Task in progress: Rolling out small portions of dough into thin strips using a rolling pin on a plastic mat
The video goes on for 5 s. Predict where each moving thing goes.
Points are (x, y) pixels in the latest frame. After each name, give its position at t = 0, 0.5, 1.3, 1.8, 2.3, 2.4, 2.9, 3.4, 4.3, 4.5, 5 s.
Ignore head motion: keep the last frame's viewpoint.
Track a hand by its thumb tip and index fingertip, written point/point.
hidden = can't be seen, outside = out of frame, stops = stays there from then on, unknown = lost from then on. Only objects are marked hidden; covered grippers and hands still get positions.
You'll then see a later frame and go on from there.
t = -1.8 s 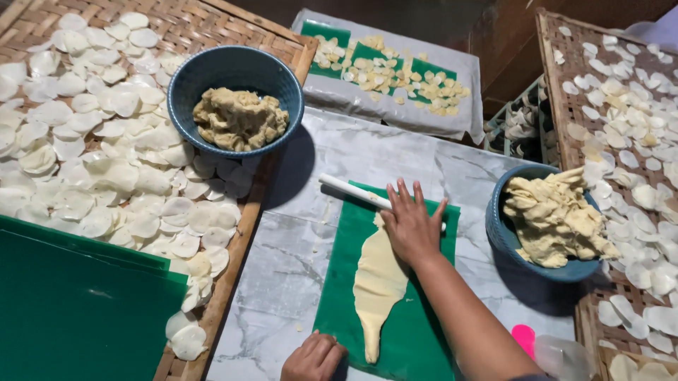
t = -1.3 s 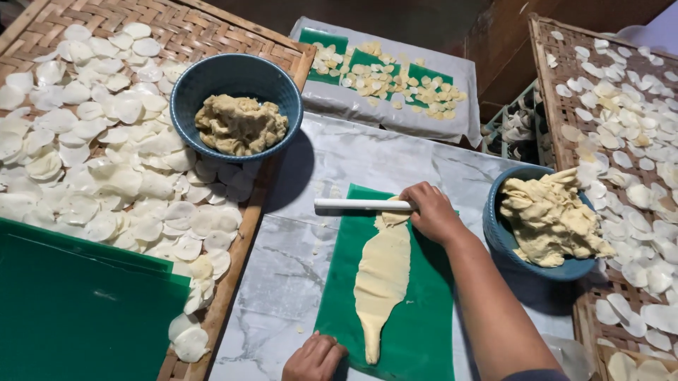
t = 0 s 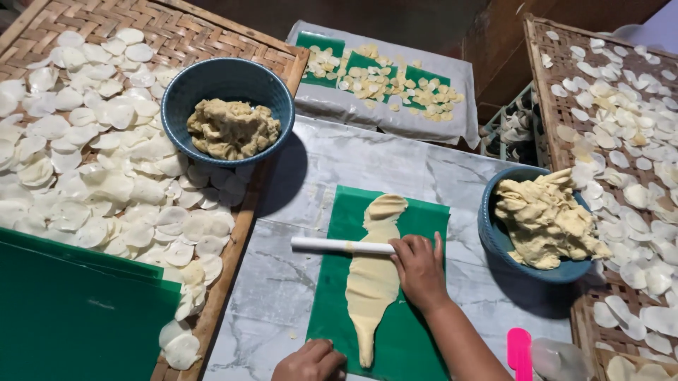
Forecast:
white rolling pin: (357, 247) (377, 211) (383, 200) (380, 212) (379, 209) (378, 216) (375, 228) (367, 239) (366, 234) (368, 238) (371, 249)
strip of pale dough: (373, 275) (380, 273) (382, 268) (381, 266) (381, 258) (380, 265) (378, 271) (373, 283) stops
left hand: (340, 368)/(340, 358) (367, 213)/(365, 189) (356, 203)/(358, 188) (365, 197)/(361, 180) (361, 209)/(355, 177) (361, 213)/(353, 189) (363, 215)/(353, 180) (389, 240)/(362, 215) (331, 252)/(329, 248) (351, 218)/(353, 195) (348, 246)/(347, 214)
right hand: (393, 258)/(393, 242) (405, 224)/(401, 205) (402, 191)/(419, 207) (413, 204)/(418, 187) (402, 214)/(408, 188) (401, 222)/(407, 200) (388, 234)/(403, 205) (397, 233)/(371, 230) (392, 252)/(386, 227) (389, 257)/(385, 232) (380, 275)/(401, 238)

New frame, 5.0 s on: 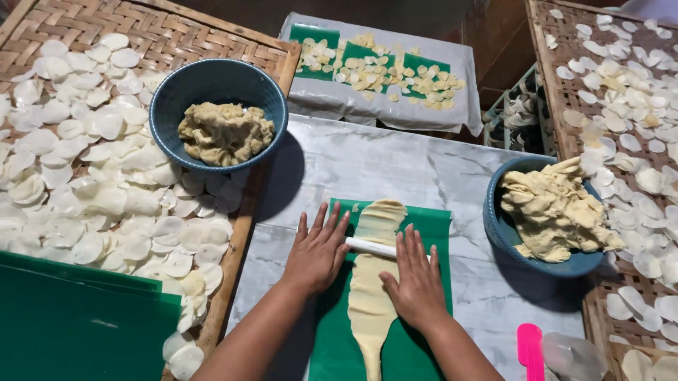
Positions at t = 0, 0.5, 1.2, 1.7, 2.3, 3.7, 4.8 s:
white rolling pin: (370, 247) (358, 245) (362, 239) (369, 226) (366, 270) (366, 299) (362, 323)
strip of pale dough: (373, 284) (372, 288) (366, 297) (370, 292) (373, 285) stops
left hand: (346, 246)/(344, 212) outside/(337, 334) (350, 366)/(343, 333) (354, 371)/(343, 333) (353, 359)/(341, 324) (350, 356)/(349, 334) (348, 331)/(348, 303)
right hand: (381, 273)/(401, 234) (376, 248)/(375, 219) (348, 237)/(368, 205) (357, 210)/(380, 179) (368, 268)/(373, 237) (384, 313)/(376, 292) (374, 324)/(376, 292)

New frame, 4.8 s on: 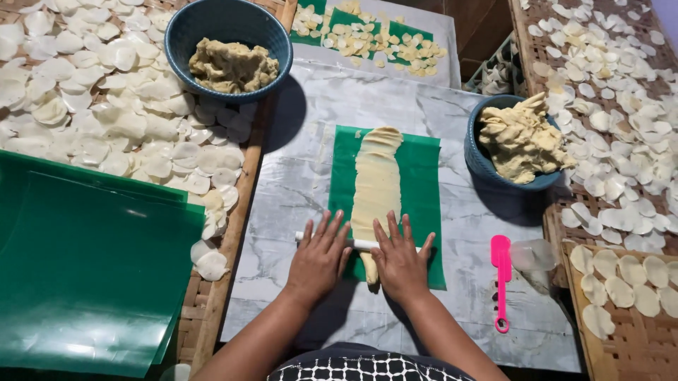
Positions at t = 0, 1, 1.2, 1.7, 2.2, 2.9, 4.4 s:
white rolling pin: (362, 244) (357, 249) (362, 252) (361, 233) (356, 250) (356, 239) (372, 226)
left hand: (351, 247)/(351, 222) (343, 252)/(343, 245) (350, 246)/(345, 219) (347, 229)/(346, 224) (347, 244)/(337, 217) (350, 285)/(349, 260) (352, 209)/(351, 185)
right hand: (372, 249)/(374, 222) (396, 267)/(388, 245) (387, 256)/(397, 227) (389, 244)/(389, 230) (380, 257)/(394, 226) (343, 213)/(353, 185) (380, 242)/(381, 212)

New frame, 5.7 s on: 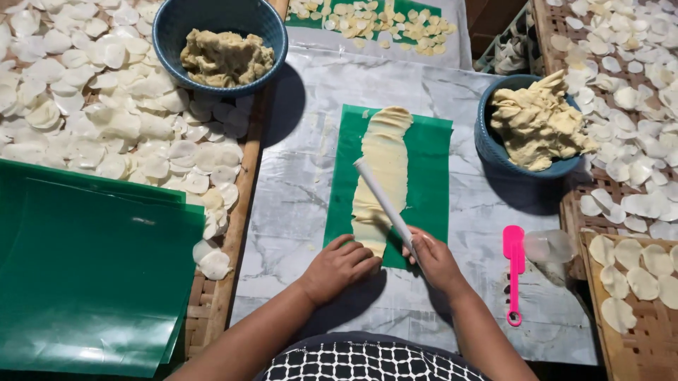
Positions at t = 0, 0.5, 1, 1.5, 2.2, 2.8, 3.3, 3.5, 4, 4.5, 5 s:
white rolling pin: (390, 212) (388, 224) (378, 247) (367, 242) (368, 237) (371, 226) (372, 219) (372, 238) (387, 219) (366, 207) (369, 203)
strip of pale dough: (381, 185) (383, 180) (382, 184) (381, 186) (380, 190) (368, 182) (362, 184) (370, 179) (370, 188) (362, 190) (364, 191)
left hand: (378, 265)/(373, 261) (312, 193)/(316, 166) (363, 216)/(359, 187) (359, 269)/(350, 216) (361, 259)/(351, 225) (351, 296)/(348, 264) (346, 292)/(349, 264) (340, 284)/(347, 260) (345, 271)/(348, 256) (352, 263)/(326, 229) (353, 271)/(330, 231)
right hand: (415, 237)/(403, 228) (409, 250)/(407, 229) (396, 244)/(388, 231) (399, 264)/(389, 245) (389, 248)/(404, 217) (340, 204)/(354, 173) (345, 181)/(364, 151) (344, 250)/(360, 215) (376, 225)/(372, 206) (350, 197)/(359, 168) (353, 185)/(369, 156)

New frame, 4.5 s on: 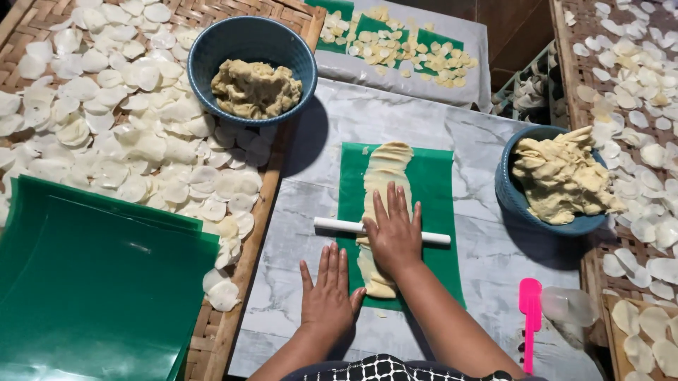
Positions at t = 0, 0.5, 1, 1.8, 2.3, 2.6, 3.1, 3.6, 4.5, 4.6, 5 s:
white rolling pin: (381, 231) (385, 228) (389, 230) (393, 250) (389, 231) (392, 267) (400, 245) (396, 248) (398, 219) (397, 233) (395, 235)
strip of pale dough: (379, 214) (381, 215) (388, 214) (387, 209) (389, 197) (398, 230) (395, 235) (394, 236) (387, 231) (391, 226) (397, 217)
green plastic mat: (398, 223) (398, 223) (398, 222) (400, 215) (401, 201) (410, 234) stops
left hand: (363, 288)/(340, 251) (363, 296)/(343, 253) (367, 197)/(356, 171) (351, 239)/(342, 208) (354, 206)/(346, 182) (362, 278)/(350, 241) (364, 333)/(381, 308) (370, 320)/(376, 311) (367, 306)/(358, 266) (363, 307)/(359, 275) (358, 301)/(363, 285)
right hand: (366, 220)/(377, 191) (370, 208)/(388, 179) (412, 195)/(429, 172) (405, 257)/(418, 227) (401, 233)/(420, 205) (409, 277)/(430, 248) (373, 219)/(388, 189) (366, 227)/(375, 199) (378, 203)/(401, 172) (378, 236)/(395, 203) (395, 263)/(403, 229)

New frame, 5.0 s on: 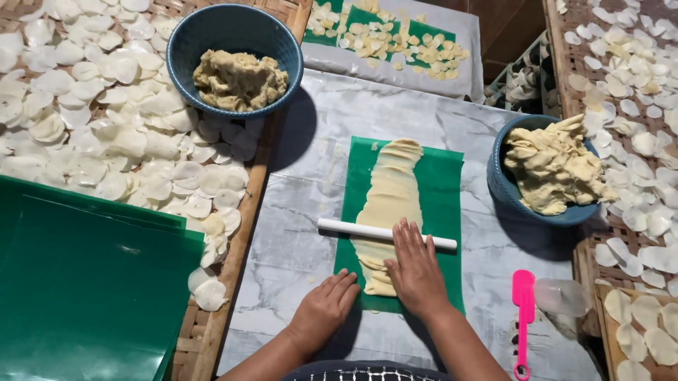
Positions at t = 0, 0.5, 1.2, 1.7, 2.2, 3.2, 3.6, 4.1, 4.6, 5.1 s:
white rolling pin: (387, 234) (391, 216) (392, 205) (399, 176) (404, 159) (384, 252) (390, 268) (389, 270) (389, 267) (391, 254)
strip of pale dough: (389, 216) (387, 228) (387, 232) (389, 240) (386, 239) (391, 219) (396, 214) (396, 214) (394, 210) (397, 207)
left hand: (350, 301)/(355, 284) (348, 310)/(356, 299) (348, 310)/(354, 304) (351, 318)/(354, 312) (352, 319)/(357, 308) (359, 260)/(359, 248) (359, 255)/(356, 223) (362, 242)/(359, 213) (367, 251)/(357, 216) (363, 239)/(352, 205)
right hand: (388, 262)/(395, 227) (364, 230)/(385, 197) (362, 214)/(389, 181) (384, 138)/(408, 114) (378, 149)/(401, 129) (410, 242)/(411, 219) (415, 269)/(431, 254) (409, 264)/(427, 271) (408, 281)/(406, 261) (413, 270)/(409, 254)

